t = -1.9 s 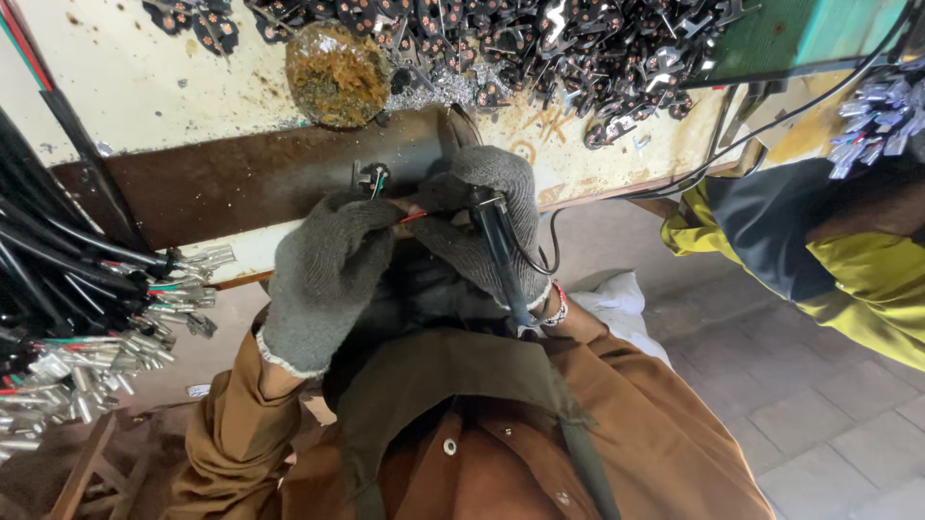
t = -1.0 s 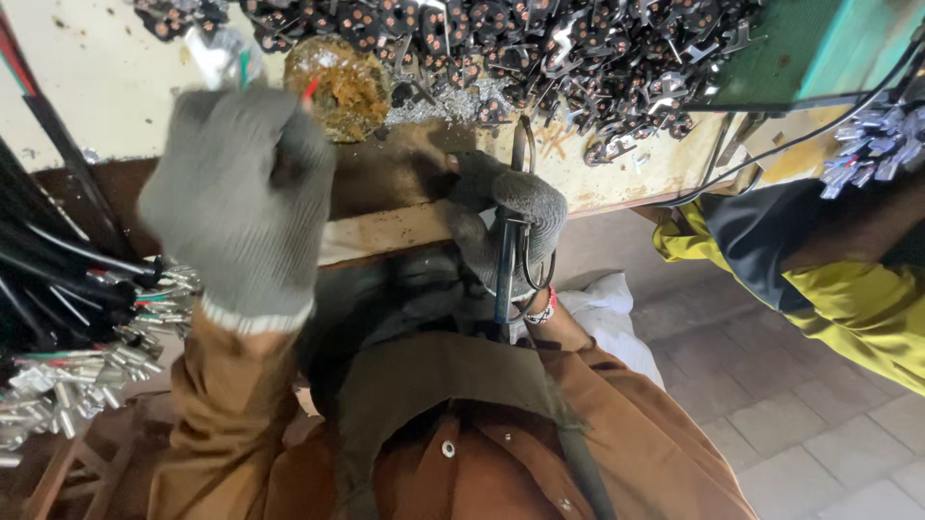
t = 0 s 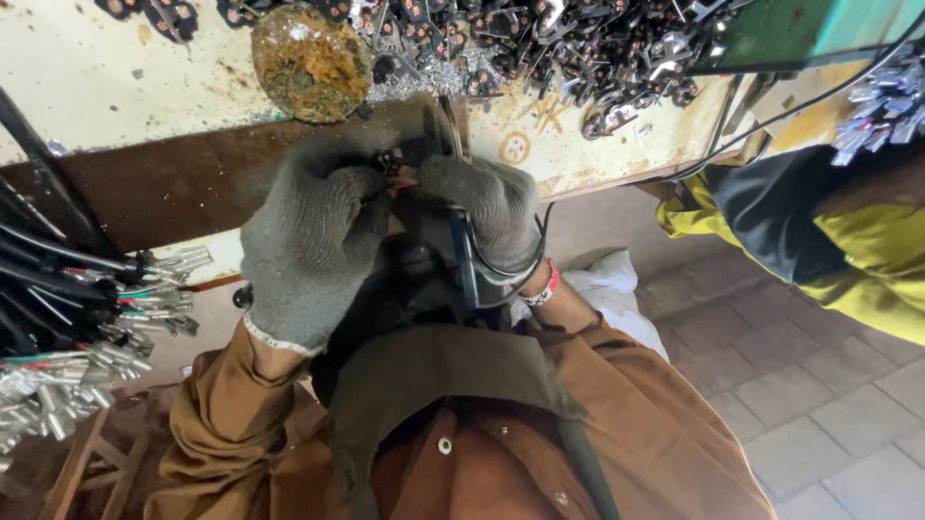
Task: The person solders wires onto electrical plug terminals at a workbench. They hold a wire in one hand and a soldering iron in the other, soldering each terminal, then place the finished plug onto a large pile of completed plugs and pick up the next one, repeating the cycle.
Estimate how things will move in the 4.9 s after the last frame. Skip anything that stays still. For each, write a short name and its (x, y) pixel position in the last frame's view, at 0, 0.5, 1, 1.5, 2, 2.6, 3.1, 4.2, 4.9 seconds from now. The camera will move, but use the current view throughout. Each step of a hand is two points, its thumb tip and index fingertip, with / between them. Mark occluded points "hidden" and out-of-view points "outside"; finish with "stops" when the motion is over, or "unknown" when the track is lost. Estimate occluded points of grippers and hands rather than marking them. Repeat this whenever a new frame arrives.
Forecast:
blue-handled soldering iron: (458, 217) (454, 217) (458, 215) (459, 215) (473, 246) (477, 245) (481, 243) (474, 253) (536, 228)
black cable with red and green wires: (361, 202) (362, 204) (391, 229) (363, 197) (357, 198) (361, 199) (362, 200) (361, 204) (324, 206)
round black plug terminal: (389, 162) (391, 173) (391, 163) (389, 167) (385, 168) (386, 167) (387, 170) (386, 171) (350, 178)
left hand: (377, 195)/(370, 179) (381, 198)/(373, 183) (385, 217)/(384, 207) (381, 195)/(366, 177) (377, 186)/(369, 175) (381, 193)/(378, 179) (381, 193)/(376, 180) (386, 202)/(376, 191) (338, 199)/(336, 193)
right hand: (395, 214)/(424, 175) (407, 212)/(431, 179) (416, 219)/(432, 168) (395, 197)/(419, 156) (446, 247)/(444, 216) (438, 244)/(441, 215) (443, 241)/(446, 214) (459, 229)/(460, 242) (469, 176)/(472, 161)

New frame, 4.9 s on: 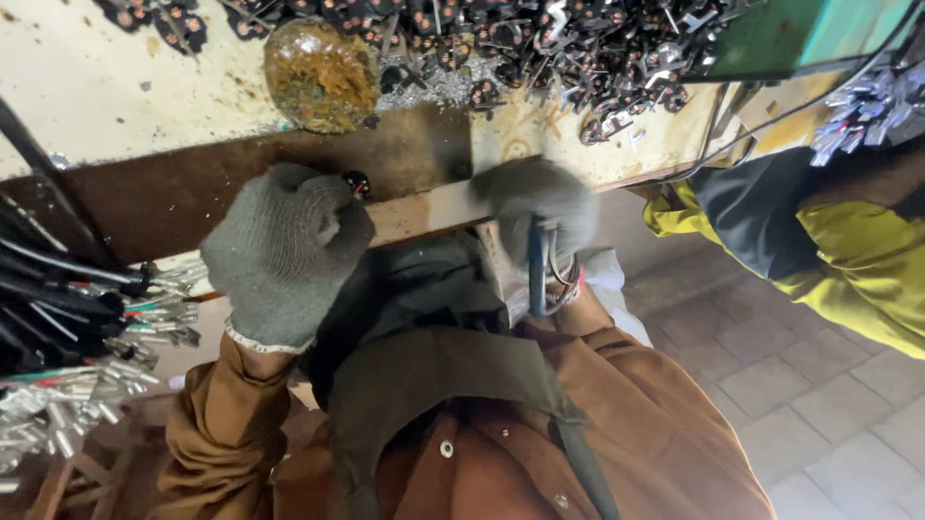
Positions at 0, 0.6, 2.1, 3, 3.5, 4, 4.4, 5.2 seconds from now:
blue-handled soldering iron: (538, 231) (491, 231) (556, 257) (487, 210) (521, 208) (515, 203) (500, 283) (503, 228)
black cable with red and green wires: (330, 214) (336, 212) (371, 220) (334, 243) hidden hidden hidden hidden
round black plug terminal: (356, 185) (358, 183) (409, 183) (407, 177) hidden hidden hidden hidden
black cable with red and green wires: (49, 176) (49, 176) (49, 176) (49, 176) (49, 176) (130, 225) (190, 261) (366, 237)
round black plug terminal: (486, 97) (423, 193) (425, 145) stops
left hand: (343, 207)/(342, 200) (348, 199)/(343, 189) (404, 205)/(393, 201) (346, 260)/(312, 212) (373, 156)/(287, 45) outside (327, 301)/(331, 259) (375, 241)/(369, 221)
right hand: (471, 181)/(473, 167) (429, 228)/(471, 197) (469, 226)/(476, 208) (426, 176)/(458, 144) (495, 183)/(520, 133) (486, 168)/(491, 150) (431, 229)/(422, 222) (435, 214)/(444, 205)

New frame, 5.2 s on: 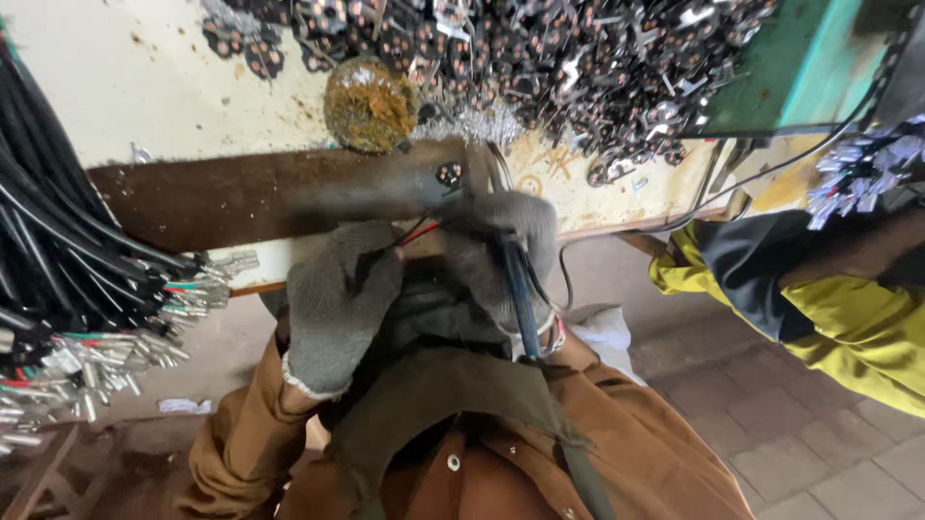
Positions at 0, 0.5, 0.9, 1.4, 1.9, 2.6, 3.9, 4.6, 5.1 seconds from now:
blue-handled soldering iron: (513, 253) (512, 261) (507, 252) (513, 243) (511, 229) (493, 275) (481, 286) (488, 277) (473, 276)
black cable with red and green wires: (387, 251) (399, 243) (403, 256) (410, 254) (319, 183) (313, 266) stops
round black plug terminal: (449, 173) (449, 173) (449, 173) (449, 173) (447, 175) (412, 195) stops
left hand: (395, 256)/(392, 237) (396, 261)/(393, 227) (396, 266)/(405, 240) (415, 253)/(411, 245) (342, 158)/(338, 151) (394, 215)/(395, 212) (410, 223)/(407, 209) (409, 222)/(404, 214) (413, 228)/(403, 215)
right hand: (452, 235)/(461, 227) (425, 251)/(450, 235) (426, 268)/(444, 223) (443, 238)/(446, 228) (445, 207)/(477, 189) (478, 259)/(482, 235) (457, 289)/(460, 259) (456, 280)/(459, 258) (442, 278)/(451, 253)

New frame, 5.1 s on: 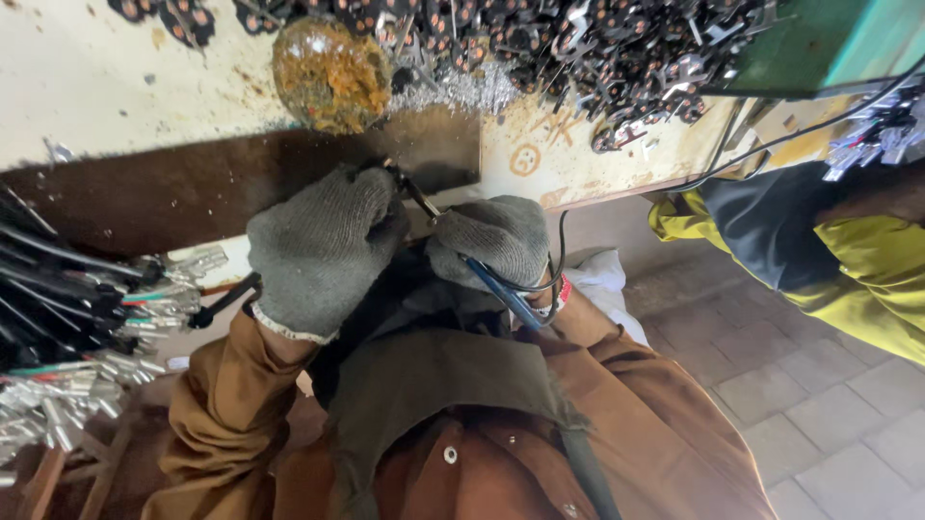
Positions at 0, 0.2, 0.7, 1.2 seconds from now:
blue-handled soldering iron: (465, 256) (465, 255) (540, 225) (461, 207)
left hand: (396, 209)/(384, 196) (393, 202)/(385, 195) (379, 194)/(369, 194) (391, 202)/(374, 195)
right hand: (432, 258)/(441, 232) (439, 256)/(440, 228) (476, 221)/(479, 203) (426, 192)/(433, 163)

